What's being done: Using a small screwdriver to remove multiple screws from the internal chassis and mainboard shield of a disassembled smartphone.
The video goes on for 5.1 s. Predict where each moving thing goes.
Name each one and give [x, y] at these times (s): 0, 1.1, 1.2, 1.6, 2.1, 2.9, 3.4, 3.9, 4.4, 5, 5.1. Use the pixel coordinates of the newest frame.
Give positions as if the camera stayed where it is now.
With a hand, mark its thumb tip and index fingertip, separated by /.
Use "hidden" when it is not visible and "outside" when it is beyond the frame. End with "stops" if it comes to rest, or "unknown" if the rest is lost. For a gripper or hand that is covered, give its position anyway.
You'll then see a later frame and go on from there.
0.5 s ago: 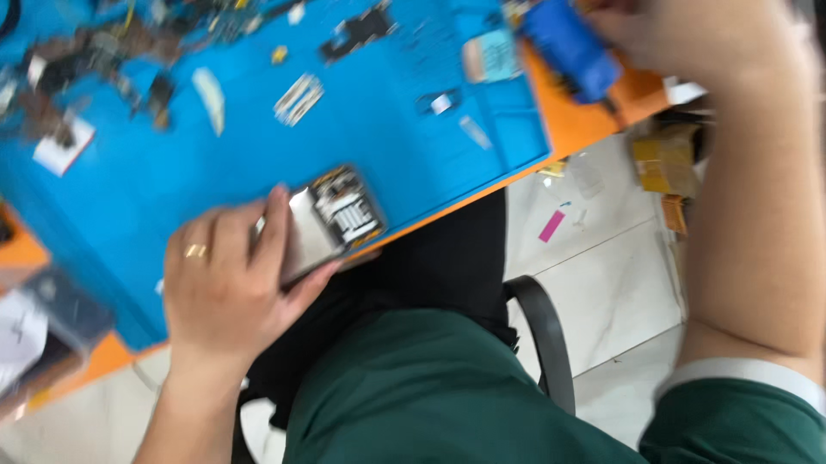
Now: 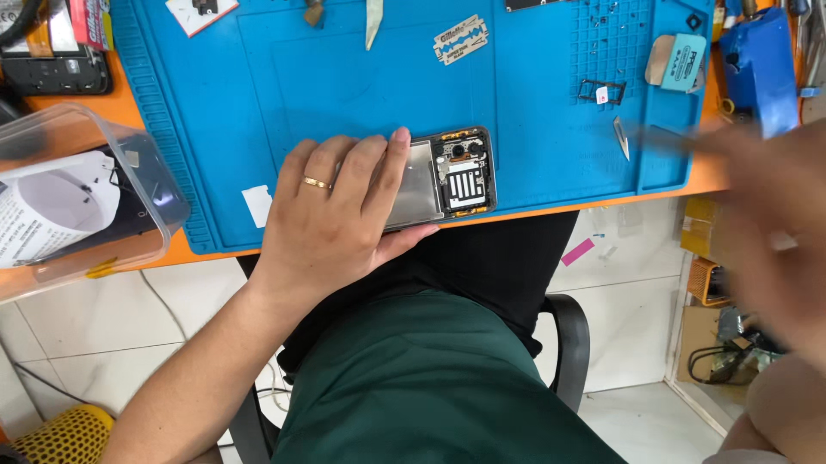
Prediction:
small gold-handled screwdriver: [684, 142] [481, 158] [480, 157] [499, 155] [525, 152] [580, 120] [561, 106] [612, 161] [549, 206] [485, 252] [550, 220]
phone chassis frame with metal plate: [403, 182] [407, 184] [407, 184] [405, 184] [405, 186] [408, 183] [409, 178] [411, 159] [411, 146] stops
left hand: [441, 230]/[402, 142] [446, 235]/[403, 146] [446, 235]/[403, 145] [446, 231]/[401, 145] [444, 233]/[400, 146] [447, 239]/[398, 155] [446, 235]/[398, 156] [436, 201]/[378, 179] [426, 170]/[379, 165] [434, 181]/[375, 172] [437, 182]/[373, 174]
right hand: [676, 207]/[644, 167] [483, 174]/[505, 162] [482, 175]/[504, 161] [486, 169]/[504, 193] [474, 195]/[457, 147] [557, 134]/[558, 107] [567, 121]/[540, 94] [560, 160]/[571, 154] [452, 206]/[473, 190] [486, 187]/[490, 197] [538, 180]/[530, 186]

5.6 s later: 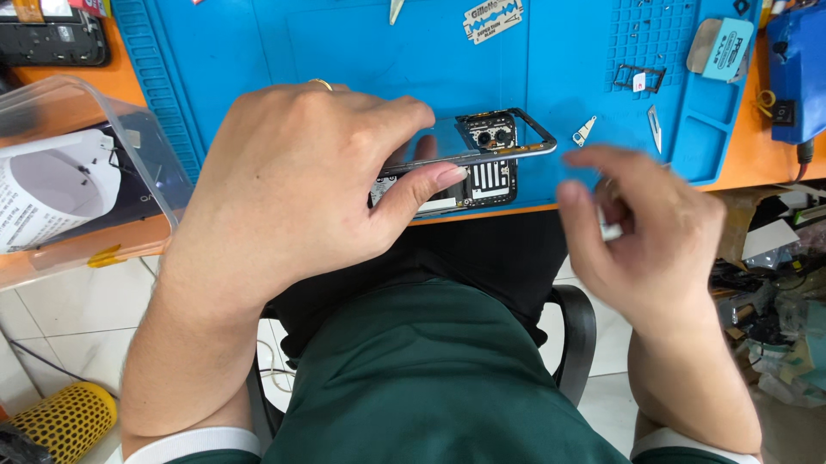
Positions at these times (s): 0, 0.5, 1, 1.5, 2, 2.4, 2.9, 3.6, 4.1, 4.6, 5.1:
small gold-handled screwdriver: [609, 217] [455, 253] [440, 249] [443, 257] [485, 283] [487, 287] [524, 244] [520, 200] [534, 144] [533, 142] [530, 150]
phone chassis frame with metal plate: [435, 143] [439, 149] [433, 156] [438, 155] [436, 154] [425, 157] [424, 160] [447, 100] [458, 77] [465, 77] [447, 70]
left hand: [456, 179]/[397, 164] [454, 189]/[417, 150] [446, 207]/[422, 136] [450, 208]/[424, 135] [448, 198]/[422, 139] [447, 204]/[409, 147] [450, 202]/[396, 171] [441, 147]/[407, 127] [424, 122]/[405, 105] [399, 105]/[402, 90] [369, 79]/[392, 62]
right hand: [570, 189]/[564, 172] [442, 249]/[460, 201] [429, 246]/[452, 183] [427, 252]/[448, 192] [449, 295]/[468, 197] [453, 299]/[464, 193] [500, 252]/[483, 179] [468, 174]/[481, 160] [482, 126]/[479, 124] [482, 124]/[480, 129] [488, 128]/[489, 114]

